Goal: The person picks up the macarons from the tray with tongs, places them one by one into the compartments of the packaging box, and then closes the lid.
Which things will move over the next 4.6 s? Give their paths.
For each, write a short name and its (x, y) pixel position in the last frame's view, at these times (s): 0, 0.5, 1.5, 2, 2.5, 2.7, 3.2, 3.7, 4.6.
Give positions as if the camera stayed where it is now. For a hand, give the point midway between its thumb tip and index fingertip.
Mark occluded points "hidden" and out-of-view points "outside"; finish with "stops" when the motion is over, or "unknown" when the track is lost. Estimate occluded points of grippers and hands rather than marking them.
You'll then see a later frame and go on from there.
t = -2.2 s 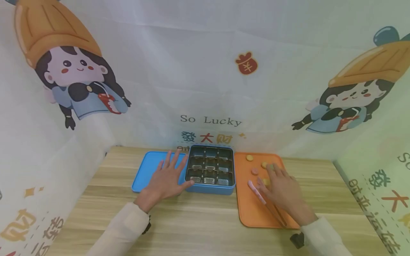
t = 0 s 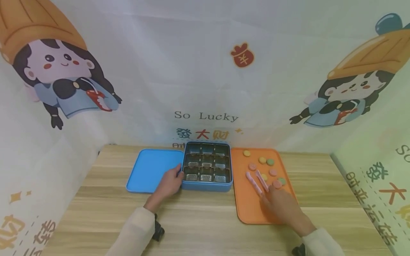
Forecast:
pink tongs: (261, 188) (259, 179) (256, 174) (248, 165) (235, 162) (233, 161) (231, 161) (231, 161) (242, 157)
pink macaron: (252, 166) (252, 166) (250, 161) (241, 153) (228, 150) (226, 150) (224, 151) (224, 151) (222, 156)
right hand: (257, 192) (253, 184) (251, 178) (242, 172) (231, 168) (229, 167) (228, 168) (228, 167) (233, 157)

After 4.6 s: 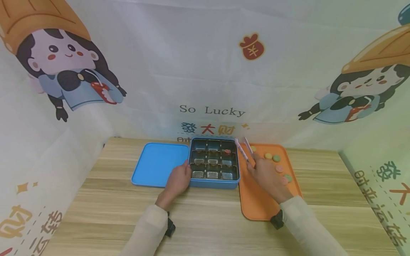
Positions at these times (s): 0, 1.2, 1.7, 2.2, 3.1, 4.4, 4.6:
pink tongs: (247, 154) (258, 159) (255, 157) (246, 153) (229, 155) (232, 153) (242, 152)
yellow macaron: (253, 149) (253, 149) (250, 146) (239, 141) (221, 144) (214, 150) (214, 150)
right hand: (239, 153) (250, 166) (250, 164) (235, 149) (226, 161) (231, 160) (237, 158)

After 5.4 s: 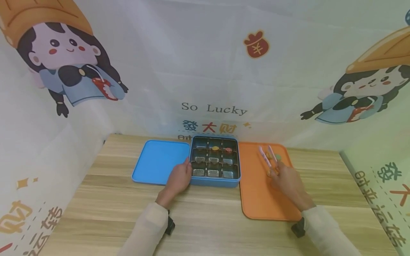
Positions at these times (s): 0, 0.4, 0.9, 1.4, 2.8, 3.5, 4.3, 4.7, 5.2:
pink tongs: (270, 161) (274, 164) (273, 164) (266, 159) (218, 154) (212, 154) (216, 154) (230, 152) (250, 154)
yellow macaron: (270, 155) (270, 155) (269, 155) (260, 149) (210, 143) (204, 145) (199, 147) stops
right hand: (263, 166) (267, 168) (266, 169) (259, 166) (215, 159) (211, 156) (215, 158) (227, 157) (242, 152)

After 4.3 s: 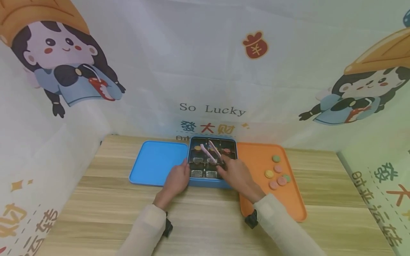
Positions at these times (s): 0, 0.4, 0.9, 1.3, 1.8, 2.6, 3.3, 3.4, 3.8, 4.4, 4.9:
pink tongs: (214, 155) (228, 153) (249, 154) (267, 160) (282, 166) (285, 168) (283, 167) (282, 167) (272, 166) (261, 164) (249, 166)
green macaron: (276, 159) (276, 159) (276, 159) (276, 159) (276, 159) (278, 158) (276, 156) (274, 156) (265, 156) (252, 154) (238, 155)
right hand: (214, 159) (226, 158) (240, 152) (262, 161) (276, 166) (278, 169) (277, 168) (276, 168) (267, 169) (257, 167) (247, 166)

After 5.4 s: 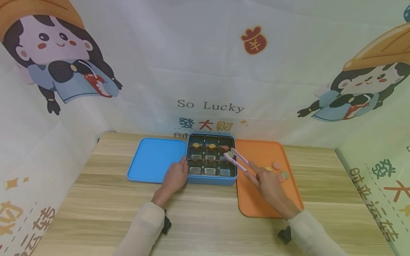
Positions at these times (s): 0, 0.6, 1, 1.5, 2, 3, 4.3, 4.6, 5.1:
pink tongs: (242, 165) (241, 166) (247, 164) (259, 164) (277, 170) (286, 176) (267, 165) (260, 163) (244, 162)
pink macaron: (277, 165) (277, 165) (277, 165) (277, 165) (277, 165) (277, 165) (258, 155) (251, 153) (235, 151)
blue box lid: (157, 160) (157, 160) (157, 160) (156, 161) (154, 160) (149, 158) stops
right hand: (240, 165) (239, 165) (244, 164) (255, 165) (271, 170) (280, 175) (262, 167) (257, 165) (243, 164)

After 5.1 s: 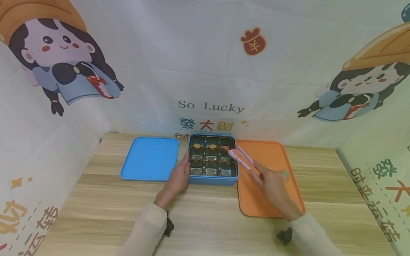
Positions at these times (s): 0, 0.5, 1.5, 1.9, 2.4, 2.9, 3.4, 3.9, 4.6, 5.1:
pink tongs: (245, 162) (232, 162) (223, 162) (223, 162) (223, 162) (223, 162) (224, 162) (237, 161) (262, 168) (275, 175)
pink macaron: (235, 151) (221, 152) (214, 155) (214, 154) (213, 155) (213, 155) (211, 159) stops
right hand: (243, 164) (231, 163) (223, 163) (223, 163) (223, 163) (223, 163) (225, 163) (237, 163) (259, 171) (271, 177)

